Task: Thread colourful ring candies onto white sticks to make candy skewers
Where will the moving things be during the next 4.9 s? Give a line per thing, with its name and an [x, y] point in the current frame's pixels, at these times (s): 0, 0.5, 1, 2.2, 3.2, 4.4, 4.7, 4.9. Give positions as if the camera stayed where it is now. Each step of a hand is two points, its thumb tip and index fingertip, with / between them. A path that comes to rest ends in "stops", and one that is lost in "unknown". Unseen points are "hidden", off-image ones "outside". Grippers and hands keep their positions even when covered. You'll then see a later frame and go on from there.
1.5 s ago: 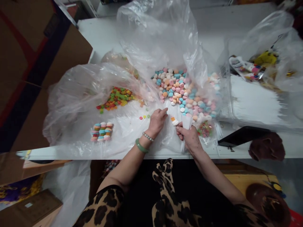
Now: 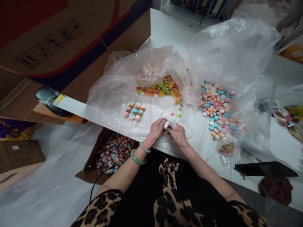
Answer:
bundle of white sticks: [174, 127] [187, 131] [199, 135] [194, 139] [204, 137] [196, 132] [203, 134] [203, 134]
white skewer stick with white and orange candies: [167, 126] [177, 126] [190, 125] [182, 133] [193, 128] [188, 127] [192, 126] [192, 126]
blue round candy: [170, 122] [174, 122] [188, 120] [179, 128] [192, 124] stops
red gummy ring: [172, 114] [172, 114] hidden hidden [187, 120] hidden hidden hidden
yellow-green gummy ring: [176, 115] [176, 115] hidden [175, 125] [190, 120] hidden hidden [188, 119]
left hand: [165, 121]/[167, 123] [171, 117]/[171, 113] [176, 114]/[176, 115] [178, 122]/[174, 122] [190, 116]/[190, 119] [191, 116]/[191, 120] [189, 113]/[192, 118] [187, 113]/[188, 115]
right hand: [168, 129]/[167, 131] [179, 130]/[180, 132] [191, 131]/[192, 132] [186, 139]/[187, 141] [197, 135]/[196, 136] [191, 133]/[191, 135] [196, 133]/[196, 134] [196, 134]/[195, 134]

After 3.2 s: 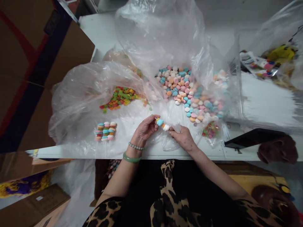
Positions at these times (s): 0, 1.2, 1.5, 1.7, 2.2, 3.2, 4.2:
bundle of white sticks: [177, 131] [168, 129] [175, 128] [175, 128] [173, 127] [174, 134] [178, 134]
right hand: [170, 132]/[170, 133] [163, 132]/[165, 133] [167, 130]/[168, 131] [167, 132]/[168, 132] [166, 129]/[167, 129] [165, 133]/[167, 132] [170, 131]/[171, 130]

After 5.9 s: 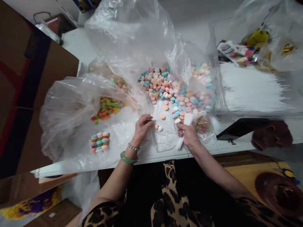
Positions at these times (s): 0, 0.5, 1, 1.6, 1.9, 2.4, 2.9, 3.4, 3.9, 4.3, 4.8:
bundle of white sticks: [186, 127] [185, 127] [184, 128] [184, 127] [184, 127] [183, 126] [181, 130] [150, 141] [142, 143] [141, 142] [139, 139]
white skewer stick with white and orange candies: [177, 119] [176, 119] [175, 119] [175, 118] [174, 118] [173, 118] [168, 124] [142, 139] [135, 141] [135, 141] [134, 138]
blue round candy: [176, 115] [175, 115] [174, 115] [173, 115] [173, 115] [172, 115] [165, 121] [137, 138] [131, 140] [131, 139] [131, 137]
red gummy ring: hidden hidden hidden hidden hidden hidden [162, 118] [131, 137] [125, 141] hidden hidden
peach round candy: [163, 117] [163, 117] [163, 117] hidden hidden hidden [153, 113] [124, 133] [120, 136] [127, 136] [118, 135]
left hand: [153, 123]/[153, 119] [156, 131]/[158, 128] [156, 128]/[157, 129] [165, 122]/[168, 121] [161, 120]/[167, 115] [162, 120]/[165, 119] [153, 116]/[155, 111] [118, 135]/[123, 129] [112, 139]/[118, 132] [119, 138]/[124, 133] [120, 136]/[127, 133]
right hand: [177, 125]/[179, 124] [176, 125]/[178, 124] [175, 126]/[178, 124] [175, 124]/[178, 124] [176, 125]/[178, 123] [175, 125]/[178, 124] [171, 131]/[173, 130] [143, 145]/[146, 146] [135, 147]/[139, 148] [136, 146]/[138, 147] [134, 145]/[136, 144]

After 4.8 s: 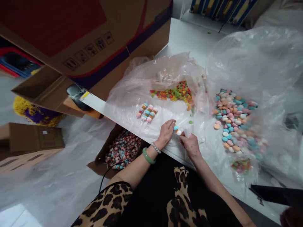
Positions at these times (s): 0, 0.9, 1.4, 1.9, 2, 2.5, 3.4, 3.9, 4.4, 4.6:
bundle of white sticks: [187, 136] [149, 120] [180, 131] [222, 147] [225, 150] [227, 158] [231, 158] [231, 158] [230, 153] [217, 147]
white skewer stick with white and orange candies: [178, 131] [152, 112] stops
white skewer stick: hidden hidden hidden hidden hidden [220, 153] [225, 144] [225, 147] [221, 143] [210, 139]
blue round candy: [176, 128] [160, 119] [152, 114] stops
peach round candy: [167, 119] [154, 109] stops
pale peach round candy: hidden hidden hidden hidden hidden hidden hidden hidden [213, 130] [206, 127]
left hand: [174, 122]/[177, 123] [138, 120]/[138, 121] [171, 135]/[170, 137] [207, 153]/[205, 154] [209, 154]/[207, 155] [219, 157]/[213, 158] [218, 130]/[217, 130] [219, 144]/[217, 147] [217, 129]/[213, 128] [209, 126]/[206, 126]
right hand: [179, 137]/[181, 137] [144, 123]/[145, 121] [175, 123]/[175, 123] [219, 137]/[216, 134] [222, 140]/[219, 137] [225, 150]/[223, 150] [227, 152]/[224, 149] [228, 151]/[225, 149] [221, 147]/[220, 146] [209, 143]/[208, 145]

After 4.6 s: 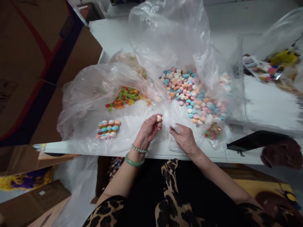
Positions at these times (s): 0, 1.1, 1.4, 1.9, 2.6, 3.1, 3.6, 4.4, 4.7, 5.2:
bundle of white sticks: [178, 131] [169, 131] [170, 130] [167, 134] [164, 129] [166, 131] [196, 122] [188, 134] stops
white skewer stick: [169, 127] [162, 123] [163, 122] [158, 126] [155, 127] [156, 127] [189, 115] [182, 124] stops
pale peach round candy: [159, 118] [161, 121] [162, 120] [156, 125] [154, 126] [155, 126] [188, 114] [182, 124] stops
green gummy ring: hidden hidden hidden hidden [150, 122] [171, 116] [189, 111] [181, 121] stops
left hand: [159, 116]/[161, 116] [152, 117]/[154, 118] [152, 111]/[154, 112] [150, 115]/[152, 114] [146, 119]/[149, 124] [153, 123]/[154, 124] [183, 101]/[185, 97] [166, 117]/[168, 116] [167, 114]/[168, 113] [170, 114]/[172, 114]
right hand: [170, 131]/[170, 132] [163, 126]/[164, 125] [163, 125]/[165, 124] [159, 130]/[159, 130] [158, 129]/[159, 132] [162, 131]/[161, 135] [187, 119]/[189, 119] [182, 129]/[183, 129] [184, 127]/[185, 127] [183, 127]/[184, 127]

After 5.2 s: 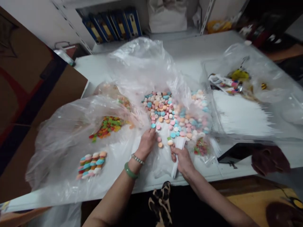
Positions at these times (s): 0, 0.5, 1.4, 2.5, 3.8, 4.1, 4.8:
bundle of white sticks: [178, 153] [177, 153] [161, 155] [158, 151] [158, 151] [158, 151] [153, 160]
white skewer stick: [170, 143] [166, 147] [153, 152] [147, 147] [147, 147] [147, 146] [140, 159]
pale peach round candy: [170, 143] [166, 147] [154, 153] [149, 149] [149, 149] [149, 148] [144, 160]
green gummy ring: [169, 139] [163, 143] [151, 150] [146, 146] [146, 146] [146, 145] [139, 159]
white round candy: hidden hidden [143, 146] [143, 145] [143, 143] [143, 143] [135, 158]
left hand: [157, 136]/[159, 135] [151, 134]/[153, 130] [141, 146]/[145, 142] [121, 133]/[123, 130] [121, 144]/[123, 143] [122, 143]/[123, 143] [131, 151]/[133, 154]
right hand: [172, 148]/[173, 147] [168, 150]/[168, 151] [159, 155]/[156, 157] [149, 153]/[151, 152] [150, 153]/[152, 151] [150, 152]/[151, 151] [147, 162]/[148, 164]

